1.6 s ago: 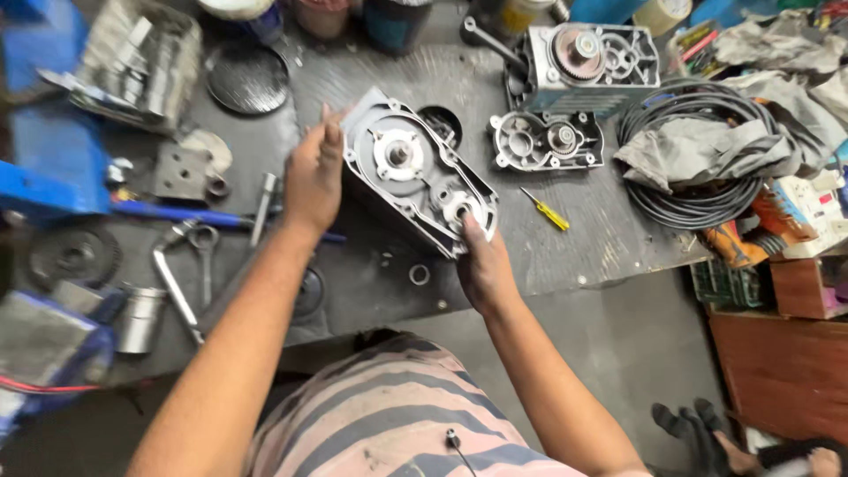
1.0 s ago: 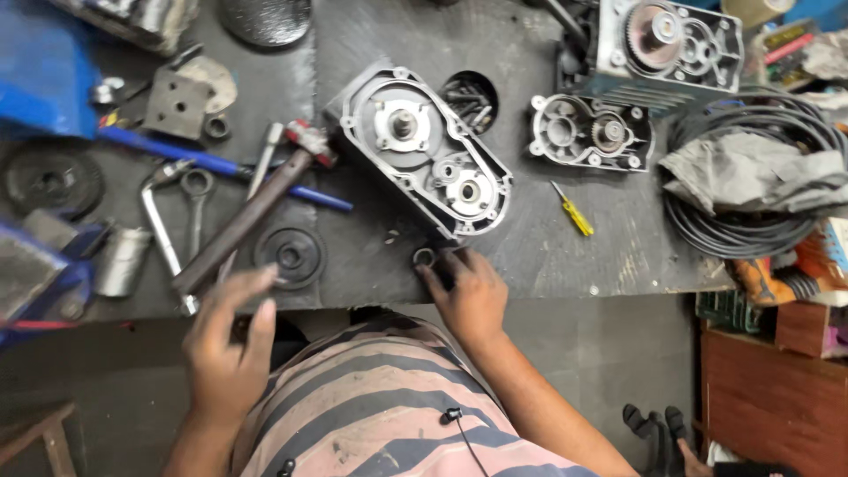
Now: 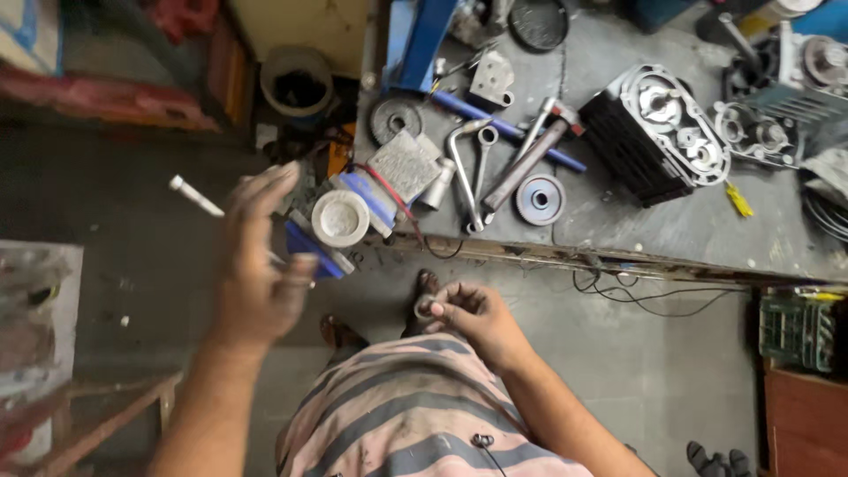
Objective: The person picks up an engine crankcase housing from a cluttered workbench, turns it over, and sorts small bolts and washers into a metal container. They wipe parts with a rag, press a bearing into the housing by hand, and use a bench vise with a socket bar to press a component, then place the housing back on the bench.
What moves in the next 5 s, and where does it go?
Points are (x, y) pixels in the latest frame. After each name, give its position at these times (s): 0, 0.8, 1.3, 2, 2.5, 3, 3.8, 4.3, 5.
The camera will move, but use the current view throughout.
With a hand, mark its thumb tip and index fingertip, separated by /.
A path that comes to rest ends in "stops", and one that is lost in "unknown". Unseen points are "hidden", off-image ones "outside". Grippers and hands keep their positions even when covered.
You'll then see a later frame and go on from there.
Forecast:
small metal bearing ring: (427, 307) hidden hidden (396, 341) (377, 305) (363, 258) (365, 260) (366, 259) (359, 249)
thick steel cylinder: (341, 219) (339, 227) (449, 133) (431, 146) stops
bench vise steel handle: (212, 209) (326, 302) (237, 250) (246, 255) (245, 261) (325, 316) (301, 292) (295, 288) (232, 231)
left hand: (308, 251)/(281, 187) (371, 293)/(386, 311) (210, 269)/(259, 253) (241, 271)/(250, 247) (234, 269)/(241, 250) (348, 360)/(364, 342) (327, 288)/(330, 311) (297, 277)/(318, 263) (213, 252)/(230, 198)
right hand: (440, 306)/(439, 305) (311, 261)/(333, 200) (396, 155)/(432, 129) (405, 328)/(386, 317) (394, 304)/(382, 289) (375, 266)/(369, 261) (379, 269)/(374, 266) (380, 271)/(378, 267) (369, 264)/(382, 270)

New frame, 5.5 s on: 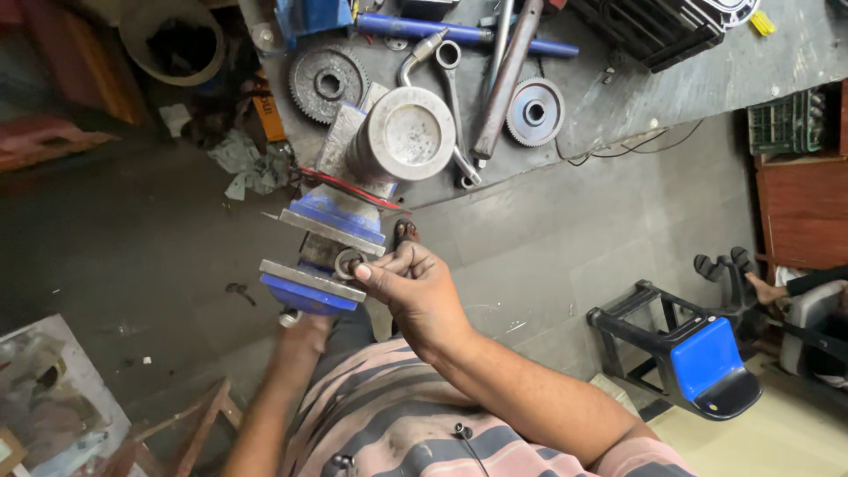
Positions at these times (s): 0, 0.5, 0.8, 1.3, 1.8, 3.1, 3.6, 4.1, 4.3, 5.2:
bench vise steel handle: (292, 318) (224, 310) (172, 304) (265, 375) (286, 318) (323, 313) (330, 310) (333, 308) (328, 308) (307, 309)
left hand: (327, 310)/(345, 278) (349, 353)/(362, 308) (192, 347)/(164, 277) (287, 411)/(268, 365) (303, 436)/(262, 410) (437, 313)/(435, 292) (381, 372)/(380, 362) (397, 303)/(398, 269) (390, 283)/(419, 285) (384, 274)/(403, 257)
right hand: (369, 269)/(389, 270) (359, 280)/(384, 280) (357, 284)/(385, 284) (366, 285)/(390, 282) (369, 273)/(392, 270) (365, 274)/(380, 265) (366, 323)/(364, 313) (365, 339)/(362, 321) (371, 337)/(367, 319) (332, 315)/(311, 284)

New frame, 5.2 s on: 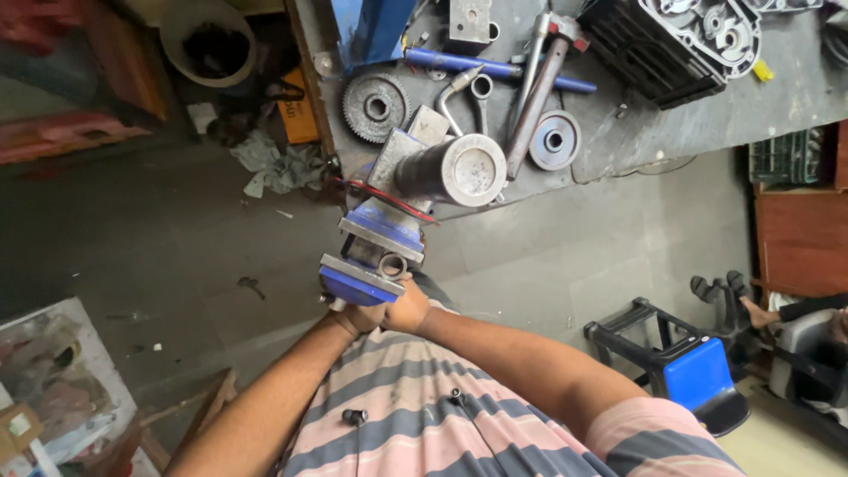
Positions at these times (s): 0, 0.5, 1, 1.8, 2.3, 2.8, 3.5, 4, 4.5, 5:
small metal bearing ring: (392, 266) (392, 266) (392, 266) (392, 266) (444, 304) (419, 279) (384, 250) (392, 256) (392, 262) (429, 282)
bench vise steel handle: (339, 305) (334, 295) (296, 287) (268, 287) hidden hidden hidden (306, 265) (399, 349) hidden
left hand: (412, 278)/(429, 263) (409, 279)/(405, 258) (297, 304)/(278, 273) (138, 274)/(212, 282) unknown
right hand: (358, 312)/(341, 283) (339, 296)/(329, 275) (329, 304)/(332, 301) (409, 233)/(385, 234) (446, 233)/(361, 257) (419, 214)/(351, 239) (411, 263)/(385, 245) (412, 264)/(387, 251) (412, 269)/(399, 269) (445, 288)/(426, 287)

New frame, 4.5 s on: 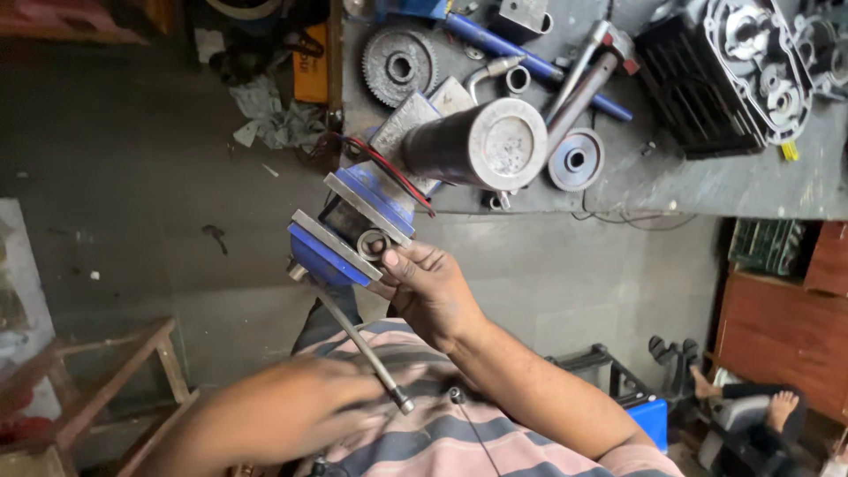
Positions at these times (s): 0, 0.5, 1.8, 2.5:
black and silver crankcase housing: (726, 77) (726, 77) (726, 77) (728, 50)
small metal bearing ring: (374, 245) (408, 278) (566, 281) (574, 227)
bench vise steel handle: (358, 342) hidden (442, 274) hidden
left hand: (362, 407)/(384, 382) (343, 332)/(376, 311) (571, 290)/(580, 252) (582, 245)/(579, 205)
right hand: (394, 258)/(380, 255) (424, 287)/(404, 282) (589, 284)/(562, 284) (691, 103)/outside

